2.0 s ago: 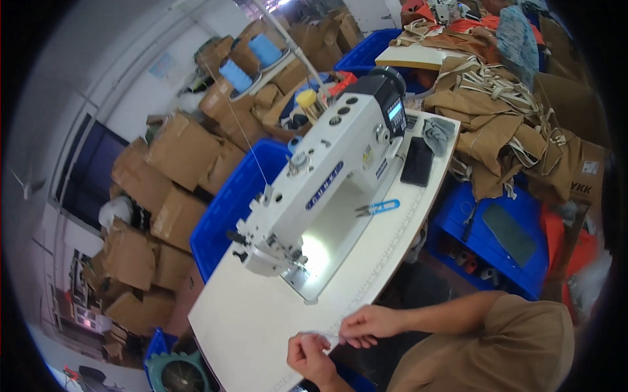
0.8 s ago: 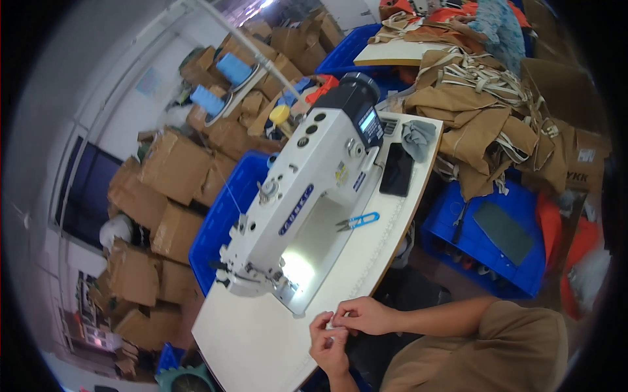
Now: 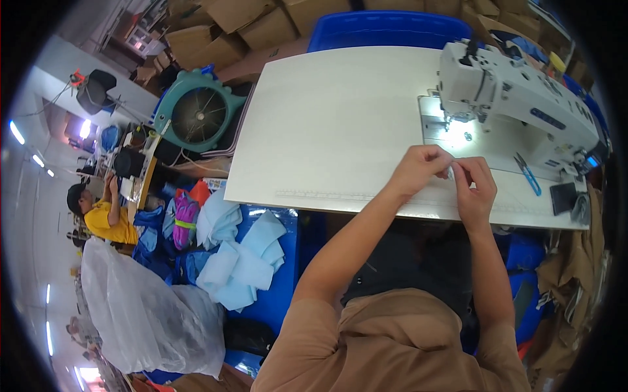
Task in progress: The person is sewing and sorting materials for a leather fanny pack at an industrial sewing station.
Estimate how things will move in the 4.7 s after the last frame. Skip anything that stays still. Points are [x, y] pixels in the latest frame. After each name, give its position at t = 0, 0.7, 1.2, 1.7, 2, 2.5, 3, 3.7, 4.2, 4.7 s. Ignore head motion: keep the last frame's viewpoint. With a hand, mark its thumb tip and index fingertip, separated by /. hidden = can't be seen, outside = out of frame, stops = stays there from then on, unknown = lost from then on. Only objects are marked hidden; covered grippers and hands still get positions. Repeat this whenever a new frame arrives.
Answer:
small white label: [451, 169] [454, 174] [448, 175] [447, 168] [429, 170] [439, 166] hidden hidden hidden hidden
left hand: [450, 158]/[452, 163] [449, 166]/[452, 172] [447, 165]/[454, 170] [446, 163]/[448, 168] [427, 149]/[425, 154] [435, 173]/[434, 175] [440, 145]/[441, 144] [430, 145]/[433, 150] [421, 148]/[421, 153] [413, 117]/[415, 124]
right hand: [457, 166]/[457, 162] [459, 168]/[457, 164] [454, 170]/[449, 158] [453, 171]/[448, 159] [442, 174]/[438, 170] [447, 171]/[447, 169] [447, 157]/[432, 164] [438, 160]/[436, 161] [427, 152]/[423, 153] [468, 181]/[467, 169]

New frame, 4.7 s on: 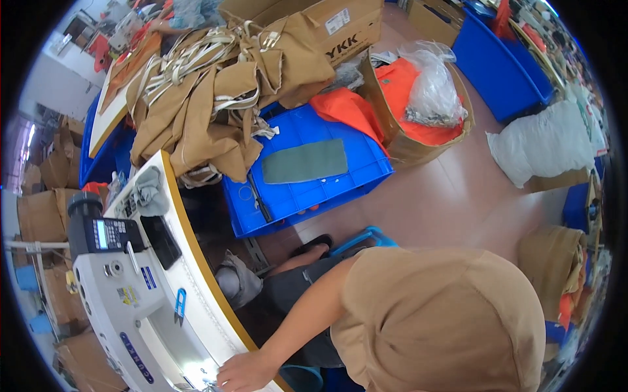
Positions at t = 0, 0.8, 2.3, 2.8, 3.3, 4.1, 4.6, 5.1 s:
orange fabric piece: [349, 110] [364, 99] [285, 131] [294, 162] [296, 146] [331, 32] [319, 40] [315, 48]
left hand: outside outside [234, 390]/[240, 391] [232, 390]/[238, 390] [233, 389]/[241, 388] stops
right hand: outside [367, 74]/[366, 74] [311, 91]/[301, 96] [321, 182]/[316, 160] [333, 103]/[330, 104] outside outside outside

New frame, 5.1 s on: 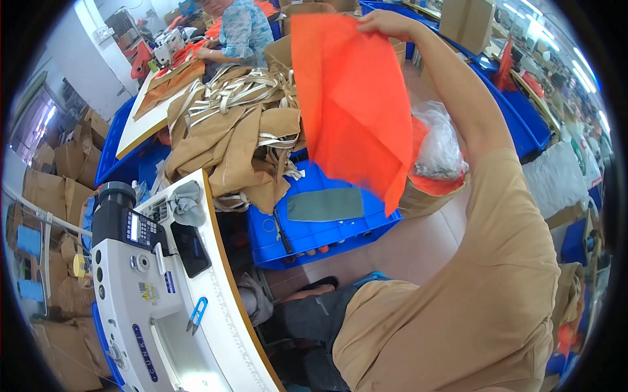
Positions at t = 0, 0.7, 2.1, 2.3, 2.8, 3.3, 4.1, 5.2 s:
orange fabric piece: [351, 106] [379, 87] [322, 53] [313, 52] [276, 42] [179, 95] stops
left hand: outside outside outside outside outside outside outside outside/[235, 390]
right hand: [356, 27]/[350, 31] [379, 10]/[378, 12] outside outside [340, 7]/[337, 8] [305, 51]/[305, 58] [246, 377]/[248, 370] [238, 391]/[238, 387]

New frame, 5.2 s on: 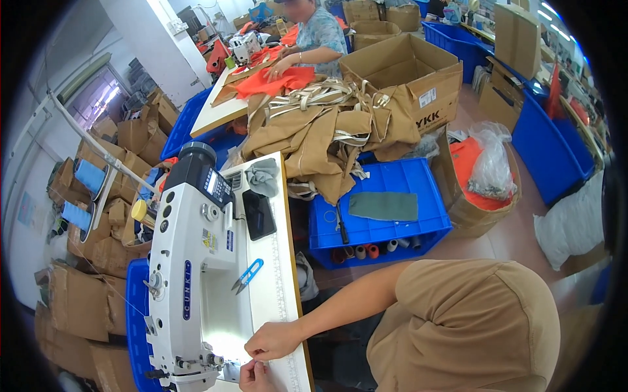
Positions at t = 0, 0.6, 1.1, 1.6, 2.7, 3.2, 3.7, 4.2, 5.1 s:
left hand: [256, 362]/[258, 360] [252, 363]/[261, 363] [256, 364]/[267, 368] [255, 364]/[267, 369] [254, 364]/[266, 366] [254, 364]/[264, 366] [255, 364]/[263, 365] [256, 363]/[267, 367] [256, 364]/[262, 368]

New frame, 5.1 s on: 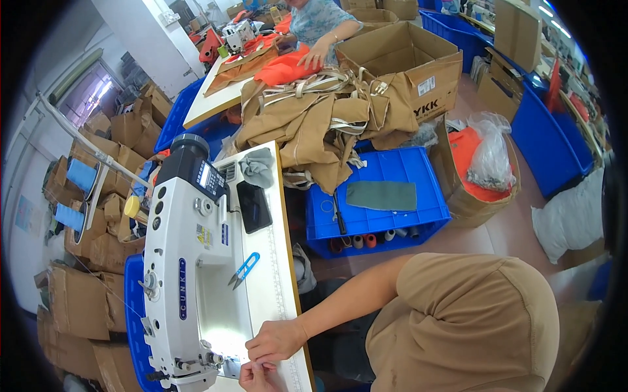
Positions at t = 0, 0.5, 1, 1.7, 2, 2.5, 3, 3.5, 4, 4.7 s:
left hand: [255, 360]/[262, 363] [253, 361]/[261, 363] [253, 360]/[261, 366] [252, 360]/[259, 364] [245, 365]/[257, 375] [249, 360]/[256, 364] [249, 360]/[256, 361] [249, 364]/[261, 373] stops
right hand: [262, 363]/[263, 357] [264, 364]/[264, 358] [262, 363]/[262, 358] [262, 363]/[259, 359] [264, 364]/[262, 359] [263, 362]/[262, 358] [259, 360]/[260, 357] [262, 335]/[264, 335] [261, 336]/[265, 335] [263, 337]/[269, 334]

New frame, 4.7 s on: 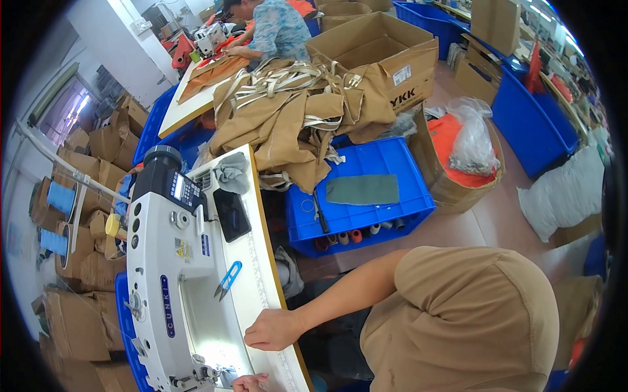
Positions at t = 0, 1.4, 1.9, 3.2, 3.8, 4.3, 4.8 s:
left hand: [247, 376]/[256, 379] [324, 349]/[324, 343] [324, 376]/[325, 374] [295, 331]/[300, 325] [303, 315]/[305, 311] stops
right hand: [255, 346]/[260, 342] [249, 336]/[251, 336] [251, 336]/[250, 332] [257, 350]/[258, 345] stops

